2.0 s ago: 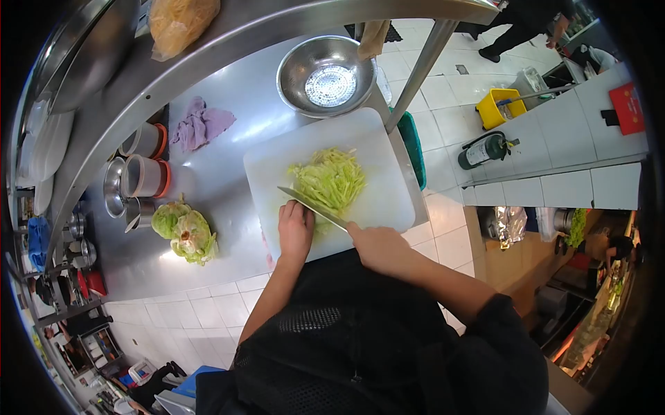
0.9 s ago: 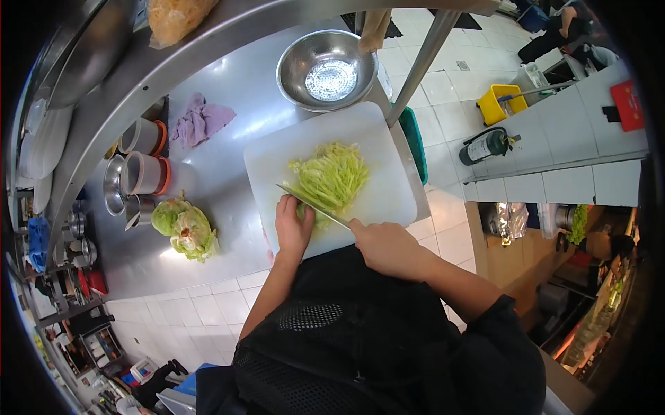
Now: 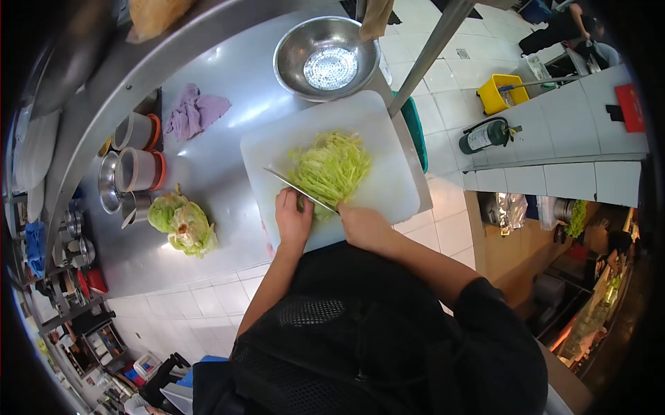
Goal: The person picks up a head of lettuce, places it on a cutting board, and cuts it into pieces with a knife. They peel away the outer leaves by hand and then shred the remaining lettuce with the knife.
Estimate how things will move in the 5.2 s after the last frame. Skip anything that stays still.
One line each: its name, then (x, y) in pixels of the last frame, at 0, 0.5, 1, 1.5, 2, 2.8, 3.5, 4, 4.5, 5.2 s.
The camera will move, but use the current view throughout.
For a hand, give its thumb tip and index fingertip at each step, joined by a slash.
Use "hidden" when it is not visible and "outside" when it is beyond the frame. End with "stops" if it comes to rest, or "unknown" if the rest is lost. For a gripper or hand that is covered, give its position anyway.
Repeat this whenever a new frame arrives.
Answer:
steel kitchen knife: (308, 195) (332, 181) (333, 180) (334, 181) (336, 187) (330, 188) (322, 186) (325, 190) (319, 192) (307, 190)
small chunk of lettuce: (315, 210) (314, 204) (318, 204) (314, 202) (312, 192) (312, 189) (309, 192) (311, 194) (311, 195) (309, 200)
pile of shredded lettuce: (332, 167) (342, 158) stops
left hand: (305, 196)/(301, 190) (318, 209)/(302, 191) (315, 202)/(307, 193) (312, 209)/(312, 200) (316, 198)/(303, 186) (304, 187)/(302, 178) (303, 187)/(302, 182) (304, 187)/(301, 179) (300, 192)/(302, 187) (299, 191)/(298, 188)
right hand: (343, 224)/(344, 214) (363, 208)/(363, 198) (361, 209)/(361, 196) (359, 210)/(361, 197) (356, 213)/(360, 199) (356, 217)/(361, 205) (349, 215)/(351, 204) (352, 221)/(353, 207) (355, 224)/(357, 209) (338, 220)/(341, 208)

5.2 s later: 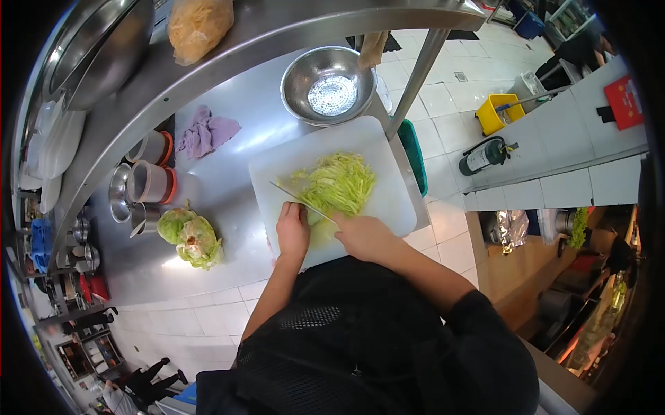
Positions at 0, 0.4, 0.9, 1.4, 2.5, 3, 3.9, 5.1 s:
steel kitchen knife: (310, 206) (313, 211) (309, 207) (316, 224) (297, 206) (300, 211) (321, 217) (344, 187)
pile of shredded lettuce: (340, 183) (340, 183) (340, 183) (340, 183) (340, 183) (340, 183) (340, 183) (329, 197)
left hand: (302, 208)/(302, 206) (301, 209)/(301, 207) (300, 212)/(300, 208) (302, 218)/(300, 213) (300, 222)/(299, 216) (301, 222)/(299, 216) (301, 221)/(300, 219) (324, 199)/(320, 186)
right hand: (338, 235)/(341, 224) (339, 237)/(341, 223) (332, 234)/(337, 225) (346, 250)/(349, 236) (321, 227)/(324, 214) (327, 231)/(331, 220) (344, 235)/(351, 227) (375, 222)/(373, 195)

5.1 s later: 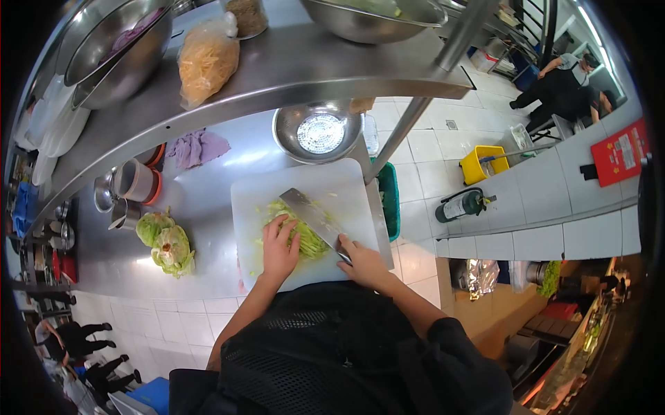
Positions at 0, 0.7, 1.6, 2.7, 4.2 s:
steel kitchen knife: (317, 224) (324, 224) (320, 224) (327, 228) (331, 228)
left hand: (296, 233)/(294, 220) (301, 187)/(305, 189) (310, 182)/(308, 182) (325, 198)/(328, 195) (288, 222)/(295, 218)
right hand: (341, 261)/(343, 234) (348, 257)/(341, 233) (355, 262)/(342, 238) (346, 263)/(341, 238) (342, 196)/(332, 190)

